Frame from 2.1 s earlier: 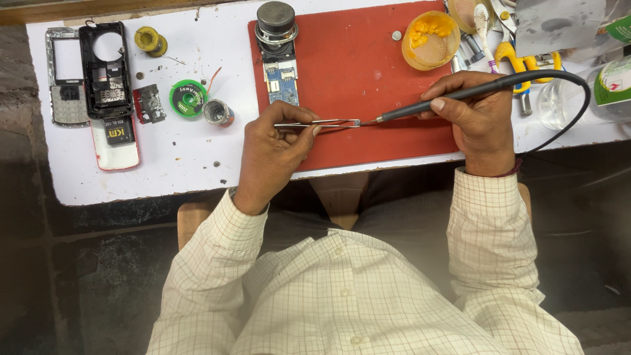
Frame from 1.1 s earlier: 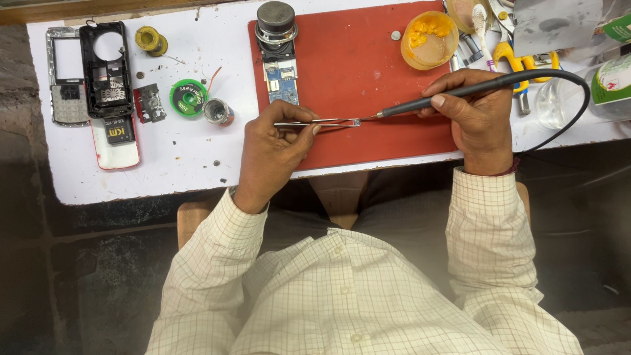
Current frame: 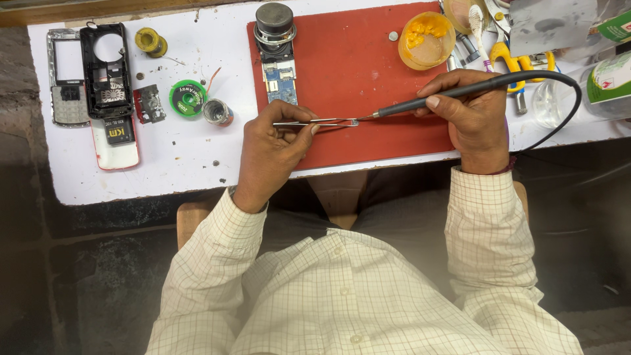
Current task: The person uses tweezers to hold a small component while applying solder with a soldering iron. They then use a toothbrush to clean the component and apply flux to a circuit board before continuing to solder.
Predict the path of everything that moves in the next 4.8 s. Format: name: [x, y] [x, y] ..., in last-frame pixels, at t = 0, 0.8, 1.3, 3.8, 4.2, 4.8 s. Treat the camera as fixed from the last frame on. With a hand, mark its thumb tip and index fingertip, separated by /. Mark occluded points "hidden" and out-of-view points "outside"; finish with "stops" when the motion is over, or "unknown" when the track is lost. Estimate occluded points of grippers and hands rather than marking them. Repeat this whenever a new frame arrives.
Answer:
black soldering iron: [437, 98] [554, 136] [501, 108] [395, 113] stops
tiny metal component: [354, 122] [352, 119] [350, 122] [348, 131] [347, 133] [349, 120]
left hand: [314, 127]/[308, 122] [312, 121]/[304, 116] [310, 122]/[302, 117] [312, 124]/[303, 119] [312, 127]/[303, 121] [308, 118]/[299, 112]
right hand: [428, 98]/[428, 90] [557, 141]/[557, 141] [529, 139]/[525, 124] unknown

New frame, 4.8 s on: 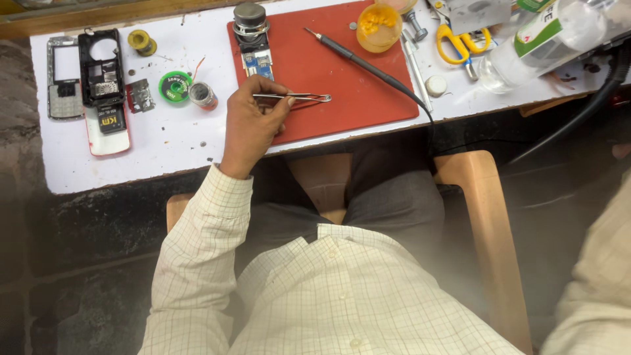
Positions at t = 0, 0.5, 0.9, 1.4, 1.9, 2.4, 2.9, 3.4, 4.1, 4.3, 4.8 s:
white and purple toothbrush: hidden [356, 207] [354, 126] [350, 126] [342, 121] [358, 132] [363, 119] [344, 119] [353, 119] [357, 133] [361, 119]
right hand: [518, 21]/[511, 6] [362, 236]/[349, 214] [368, 157]/[363, 135] [360, 154]/[352, 130] [361, 153]/[352, 129] [373, 157]/[361, 133] [375, 151]/[365, 128] [362, 151]/[354, 125] [370, 150]/[359, 125] [368, 155]/[358, 130] [375, 150]/[362, 125]

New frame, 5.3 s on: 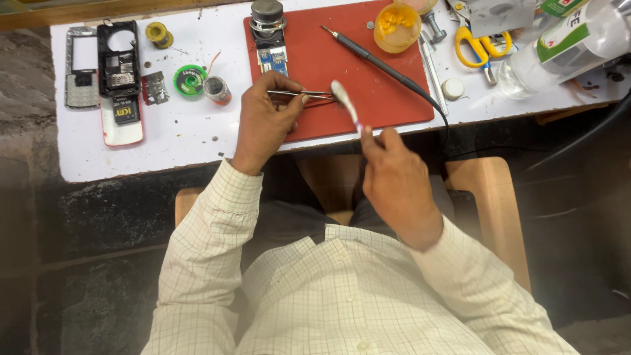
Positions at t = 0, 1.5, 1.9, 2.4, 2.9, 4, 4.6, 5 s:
white and purple toothbrush: [358, 125] [368, 140] [354, 135] [391, 123] [387, 119] [389, 124] [391, 133] [446, 116]
right hand: [375, 157]/[366, 130] [381, 172]/[374, 145] [369, 163]/[364, 135] [403, 151]/[396, 127] [414, 138]/[394, 117] [411, 145]/[395, 124] [412, 157]/[398, 135] [455, 145]/[456, 118]

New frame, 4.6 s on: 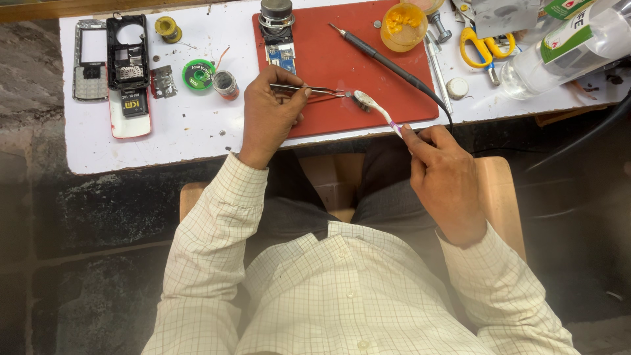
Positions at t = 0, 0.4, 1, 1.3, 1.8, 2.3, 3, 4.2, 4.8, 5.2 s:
metal tweezers: [308, 89] [303, 85] [299, 87] [204, 63] [179, 55] [184, 58] [187, 64] [194, 59] stops
white and purple toothbrush: [394, 125] [449, 108] [470, 32] [466, 29] [440, 23] stops
tiny metal component: [348, 95] [349, 92] [349, 92] [349, 92] [349, 92] [345, 99] [371, 86] stops
black phone housing: [128, 52] [128, 52] [128, 52] [128, 52] [128, 52] [149, 51] [156, 49] stops
left hand: [312, 83]/[302, 79] [307, 79]/[298, 76] [296, 87]/[280, 78] [201, 65]/[180, 65] [182, 55]/[167, 60] [190, 56]/[174, 58] [194, 64]/[182, 65] [192, 67]/[184, 66] [191, 67]/[189, 65] [177, 76]/[174, 61]
right hand: [414, 150]/[401, 128] [457, 138]/[459, 110] [479, 55]/[479, 45] [471, 51]/[474, 45] [377, 103]/[375, 92] [362, 121]/[344, 104] [365, 117]/[355, 105] [374, 131]/[376, 109] [383, 129]/[382, 115] [385, 130]/[384, 118]

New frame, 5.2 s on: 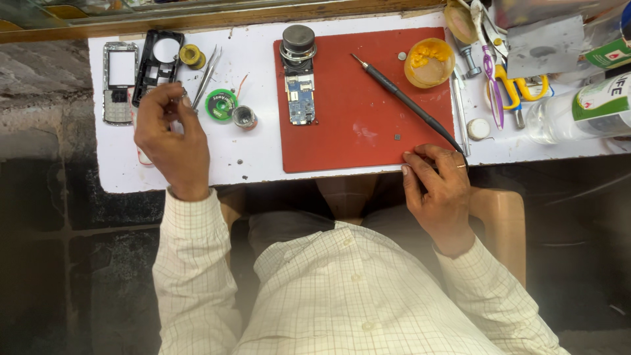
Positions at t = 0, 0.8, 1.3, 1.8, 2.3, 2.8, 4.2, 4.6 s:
black soldering iron: [405, 100] [405, 100] [405, 100] [409, 98] [421, 87] stops
blue phone circuit board with round speaker: [300, 75] [300, 75] [299, 69] [306, 69] [314, 72] [311, 74] [318, 81] [356, 85]
left hand: [183, 99]/[179, 85] [303, 68]/[276, 31] [310, 73]/[281, 39] [323, 76]/[280, 40] [326, 84]/[283, 31] [326, 65]/[283, 36] [327, 59]/[296, 40] [359, 68]/[340, 40]
right hand: [407, 165]/[407, 153] [392, 164]/[392, 154] [392, 146]/[394, 136] [407, 104]/[414, 95] [420, 97]/[429, 88] [402, 120]/[410, 106] [305, 126]/[329, 91] [335, 126]/[367, 91]

